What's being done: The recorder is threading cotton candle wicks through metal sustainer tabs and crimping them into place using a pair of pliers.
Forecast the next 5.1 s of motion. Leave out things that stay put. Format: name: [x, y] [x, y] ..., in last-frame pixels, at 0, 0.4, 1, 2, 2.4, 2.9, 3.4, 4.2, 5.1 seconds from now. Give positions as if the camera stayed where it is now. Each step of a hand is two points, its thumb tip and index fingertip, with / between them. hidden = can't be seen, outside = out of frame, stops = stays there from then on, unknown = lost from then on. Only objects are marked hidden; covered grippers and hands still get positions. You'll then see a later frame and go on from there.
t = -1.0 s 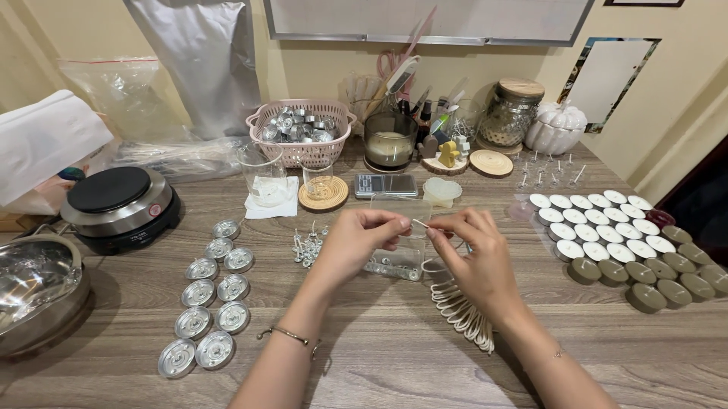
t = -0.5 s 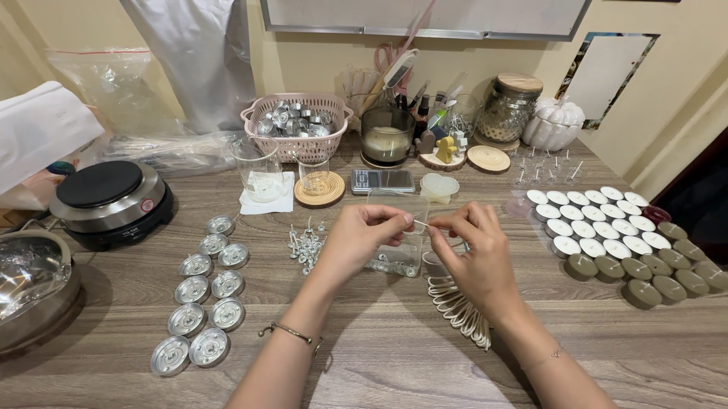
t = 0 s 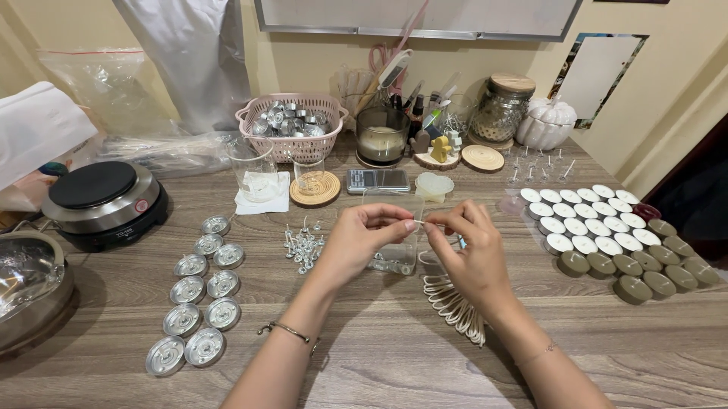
blue-handled pliers: [461, 242] hidden hidden [466, 246] [469, 229] [415, 238] [414, 235] [469, 223] [465, 228]
small metal sustainer tab: [412, 223] [417, 225] [417, 229] [404, 210] [399, 202] [394, 199] [399, 205] hidden hidden
left hand: [409, 226]/[412, 218] [415, 232]/[418, 221] [417, 236]/[417, 226] [399, 215]/[402, 209] [393, 208]/[397, 202] [387, 205]/[391, 197] [393, 210]/[397, 204] [274, 238]/[277, 239] [358, 233]/[365, 233]
right hand: [427, 229]/[429, 222] [423, 231]/[421, 226] [424, 232]/[418, 229] [472, 255]/[480, 243] [469, 246]/[474, 240] [421, 249]/[397, 248] [418, 243]/[391, 246] [466, 238]/[470, 230] [452, 229]/[451, 218]

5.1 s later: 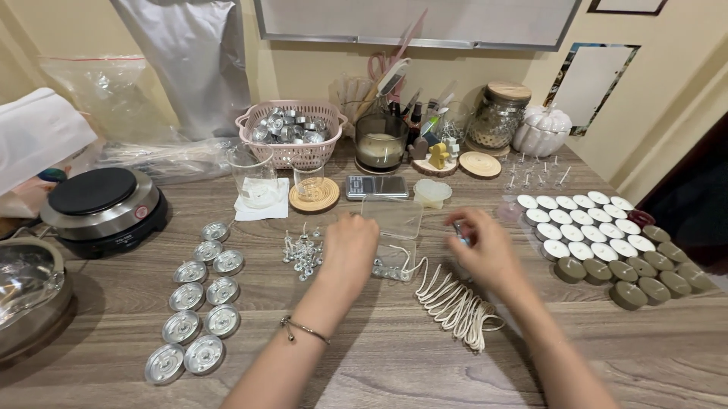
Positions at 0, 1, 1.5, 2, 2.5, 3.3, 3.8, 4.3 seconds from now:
small metal sustainer tab: hidden hidden [413, 226] [413, 230] [414, 225] [415, 231] [396, 214] [389, 210]
left hand: [356, 242]/[363, 241] [373, 227]/[368, 228] [408, 229]/[411, 229] [411, 229]/[413, 231] [410, 229]/[413, 225] [411, 236]/[417, 226] [390, 219]/[393, 213] [385, 213]/[388, 207]
right hand: [450, 237]/[449, 226] [443, 221]/[446, 216] [422, 234]/[419, 230] [422, 237]/[427, 216] [422, 234]/[423, 219] [423, 237]/[419, 231] [460, 255]/[470, 251] [461, 256]/[474, 255]

